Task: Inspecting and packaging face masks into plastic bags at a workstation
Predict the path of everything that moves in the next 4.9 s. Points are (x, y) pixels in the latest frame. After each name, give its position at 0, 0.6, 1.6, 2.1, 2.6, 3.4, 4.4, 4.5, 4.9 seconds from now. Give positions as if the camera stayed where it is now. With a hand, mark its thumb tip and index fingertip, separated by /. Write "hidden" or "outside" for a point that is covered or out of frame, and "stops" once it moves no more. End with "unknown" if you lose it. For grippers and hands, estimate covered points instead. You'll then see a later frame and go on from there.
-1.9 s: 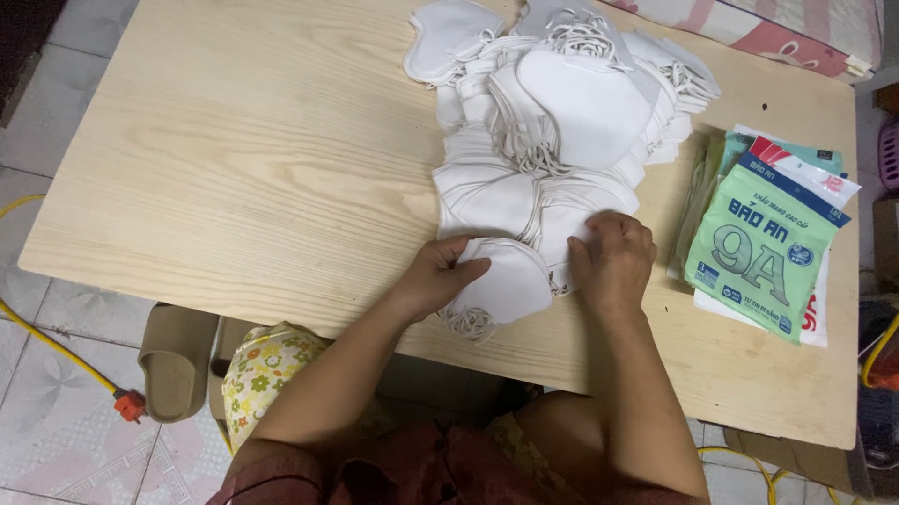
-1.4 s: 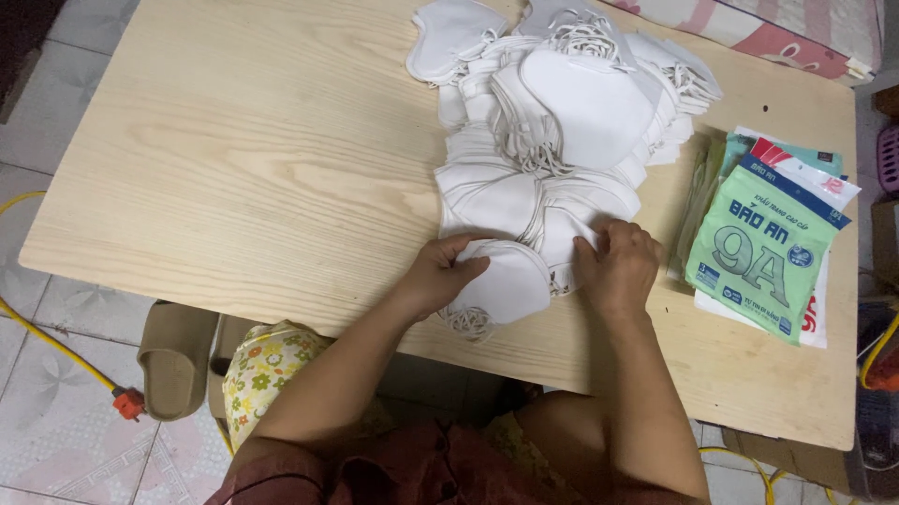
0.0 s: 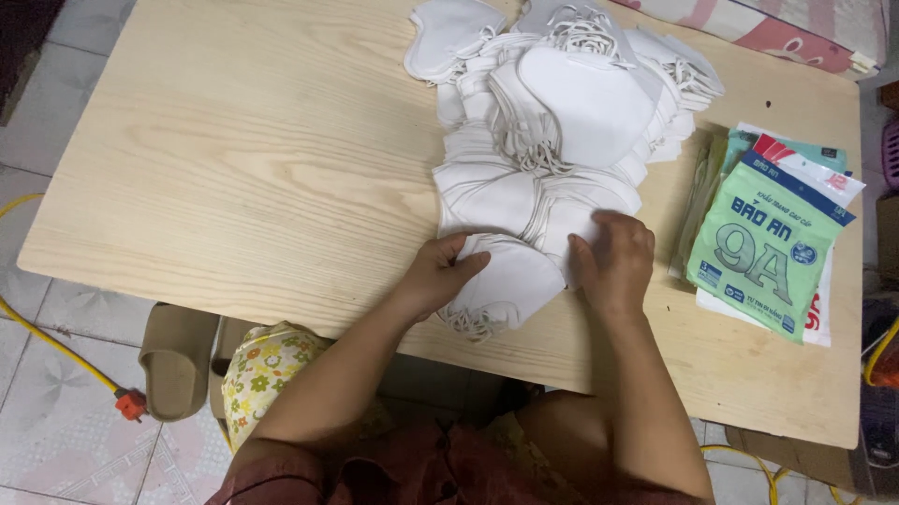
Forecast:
stack of white face masks: (506, 281) (506, 275) (480, 286) (478, 276) (495, 288) (497, 271) (468, 287) stops
left hand: (479, 257)/(486, 246) (478, 258)/(483, 244) (459, 253)/(457, 222) (417, 239)/(428, 251) (457, 253)/(487, 265) (483, 272)/(487, 259) (442, 215)/(453, 240) (445, 216)/(455, 242) (448, 214)/(461, 239)
right hand: (573, 236)/(596, 218) (616, 225)/(627, 226) (528, 292)/(505, 276) (500, 316)/(518, 258) (489, 308)/(494, 282) (563, 269)/(545, 237) (490, 307)/(484, 277) (498, 301)/(492, 274) (493, 309)/(495, 266)

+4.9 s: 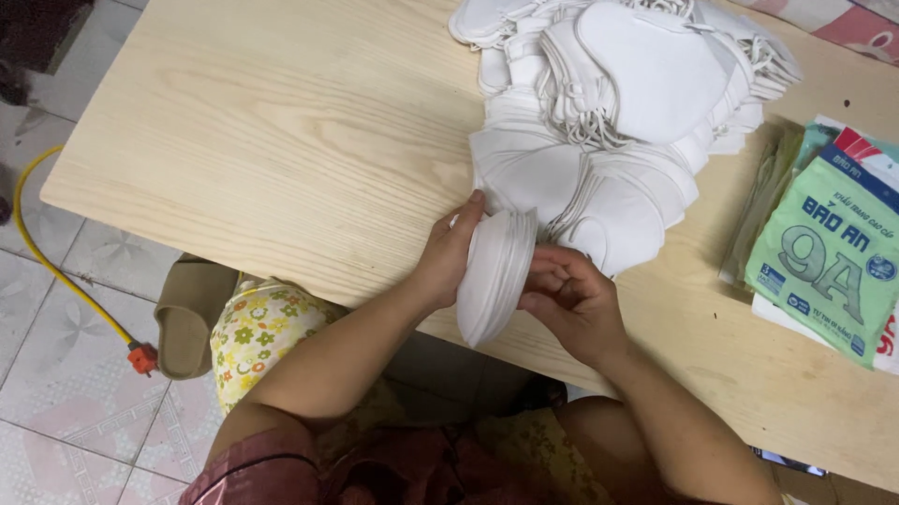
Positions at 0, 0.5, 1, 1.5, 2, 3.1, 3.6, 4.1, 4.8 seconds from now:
stack of white face masks: (496, 275) (498, 268) (502, 276) (505, 280) (503, 283) (504, 286) (505, 288) stops
left hand: (479, 190)/(490, 220) (483, 184)/(502, 209) (484, 197)/(496, 222) (485, 198)/(494, 225) (487, 200)/(494, 229) (492, 202)/(496, 230) (490, 201)/(500, 231) (494, 207)/(502, 231) (497, 207)/(504, 233)
right hand: (520, 297)/(525, 250) (535, 285)/(537, 238) (535, 288)/(543, 237) (537, 285)/(548, 230) (527, 295)/(531, 258) (531, 292)/(538, 255) (525, 294)/(537, 251) (539, 285)/(536, 258) (526, 289)/(535, 248)

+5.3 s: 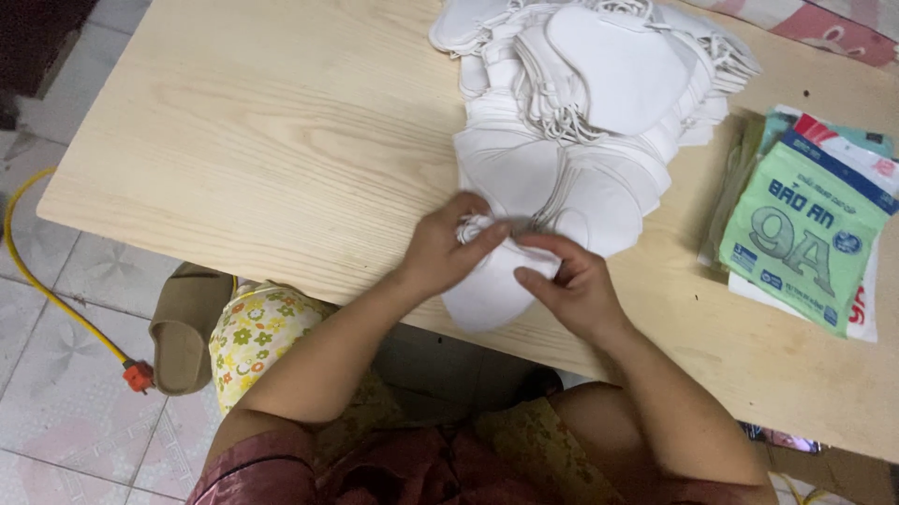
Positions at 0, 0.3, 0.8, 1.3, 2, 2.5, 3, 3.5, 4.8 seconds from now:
stack of white face masks: (494, 278) (530, 238) (530, 257) (408, 147) (94, 172) (293, 204) (464, 233) (501, 222) (415, 216)
green Bảo An plastic bag: (805, 231) (805, 231) (805, 231) (808, 234) (462, 260) (315, 205) (328, 182) (330, 179) (322, 173)
left hand: (504, 225)/(487, 211) (492, 313)/(521, 241) (516, 285)/(506, 269) (418, 204)/(420, 176) (150, 218)/(138, 186) (282, 249)/(291, 217) (385, 252)/(374, 192) (383, 227)/(381, 205) (379, 216)/(372, 226)
right hand: (516, 271)/(522, 232) (579, 254)/(605, 206) (550, 283)/(552, 252) (708, 270)/(725, 271) (452, 168)/(432, 138) (397, 154)/(362, 151) (449, 246)/(469, 206) (498, 233)/(504, 191) (413, 222)/(413, 194)

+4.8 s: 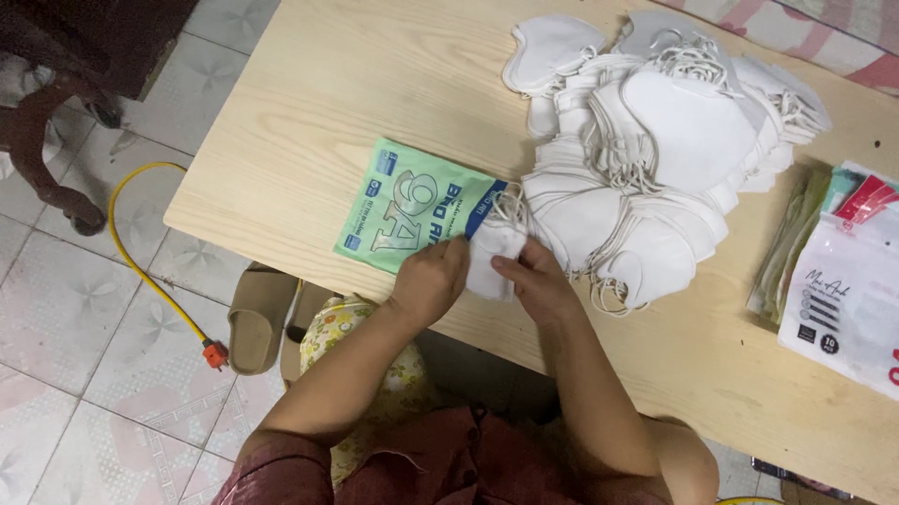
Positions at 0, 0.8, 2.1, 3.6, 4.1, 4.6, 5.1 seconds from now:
stack of white face masks: (494, 252) (458, 232) (421, 205) (358, 155) stops
green Bảo An plastic bag: (419, 210) (446, 234) (423, 212) (369, 134) stops
left hand: (463, 250)/(457, 259) (447, 259)/(454, 226) (430, 241)/(436, 221) (352, 232)/(339, 214) (543, 238)/(549, 222) (548, 239)/(552, 235) (549, 253)/(556, 250)
right hand: (492, 257)/(491, 230) (492, 235)/(479, 210) (503, 313)/(501, 298) (401, 164)/(433, 156) (616, 254)/(623, 240) (642, 252)/(670, 227) (646, 249)/(665, 228)

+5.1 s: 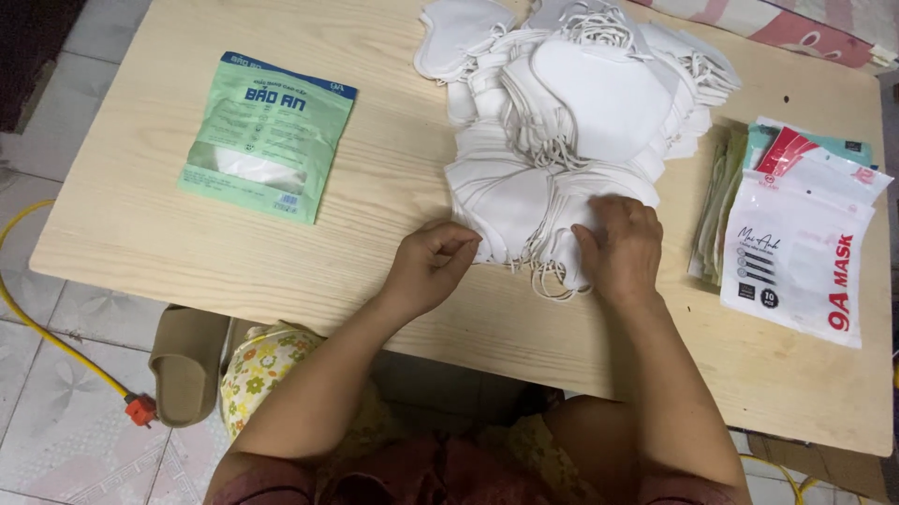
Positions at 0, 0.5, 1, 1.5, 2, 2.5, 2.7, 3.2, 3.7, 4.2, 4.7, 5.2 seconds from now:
small bunch of white face masks: hidden hidden (503, 277) (507, 277) (503, 277) (502, 274) (497, 266) (497, 287) (515, 297) (505, 303) (506, 310) (507, 311)
white face mask: hidden hidden hidden hidden (572, 249) (569, 254) (595, 265) (535, 298) (525, 299) (508, 304) (507, 312) (509, 312)
left hand: (474, 243)/(482, 238) (475, 248)/(478, 236) (474, 254)/(484, 253) (483, 251)/(494, 248) (481, 248)/(491, 249) (477, 246)/(489, 248) (469, 239)/(481, 237) (487, 255)/(502, 256) (492, 258)/(508, 255) (496, 266)/(508, 268) (497, 271)/(514, 277) (500, 275)/(516, 279)
right hand: (579, 226)/(594, 202) (576, 240)/(589, 227) (558, 234)/(574, 212) (578, 222)/(591, 202) (579, 225)/(580, 218) (584, 233)/(596, 227) (609, 250)/(622, 236) (539, 272)/(546, 259) (532, 269)/(540, 258) (518, 271)/(517, 262) (520, 277)/(512, 273) (518, 276)/(511, 269)

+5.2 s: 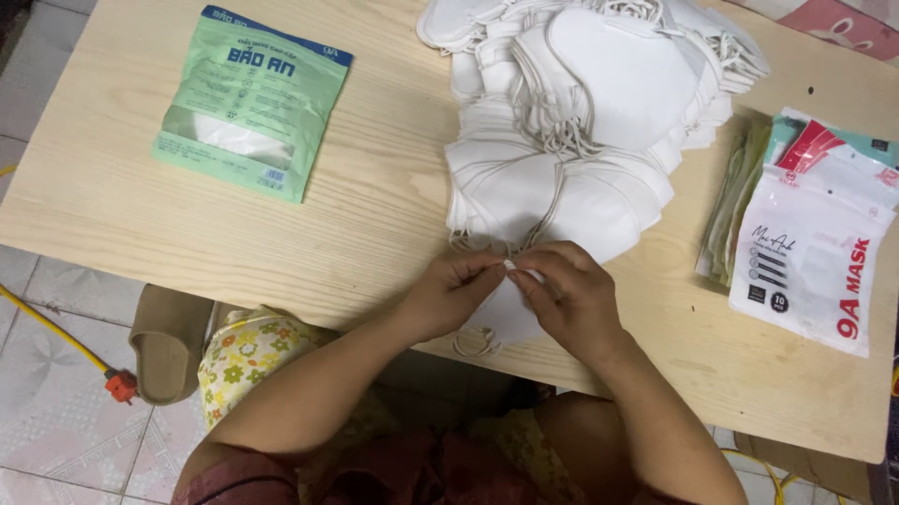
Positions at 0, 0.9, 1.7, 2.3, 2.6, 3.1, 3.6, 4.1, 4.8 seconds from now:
small bunch of white face masks: (504, 307) (512, 289) (504, 279) (495, 284) (505, 292) (503, 278) (493, 278) (508, 281) (508, 277)
white face mask: hidden (578, 215) (588, 234) (520, 293) (512, 293) hidden hidden hidden hidden
white face mask: hidden hidden hidden hidden hidden (572, 231) (533, 280) (512, 281) hidden
left hand: (498, 267)/(515, 272) (491, 258)/(498, 250) (477, 248)/(487, 243) (480, 244)/(498, 242) (491, 251)/(505, 247) (479, 247)/(492, 240) stops
right hand: (517, 271)/(511, 263) (582, 212)/(602, 194) (600, 226)/(612, 216) (515, 277)/(530, 264) (513, 274)/(527, 254) (583, 224)/(604, 210) (545, 264)/(549, 263) (540, 243)/(546, 237) (601, 215)/(626, 208)

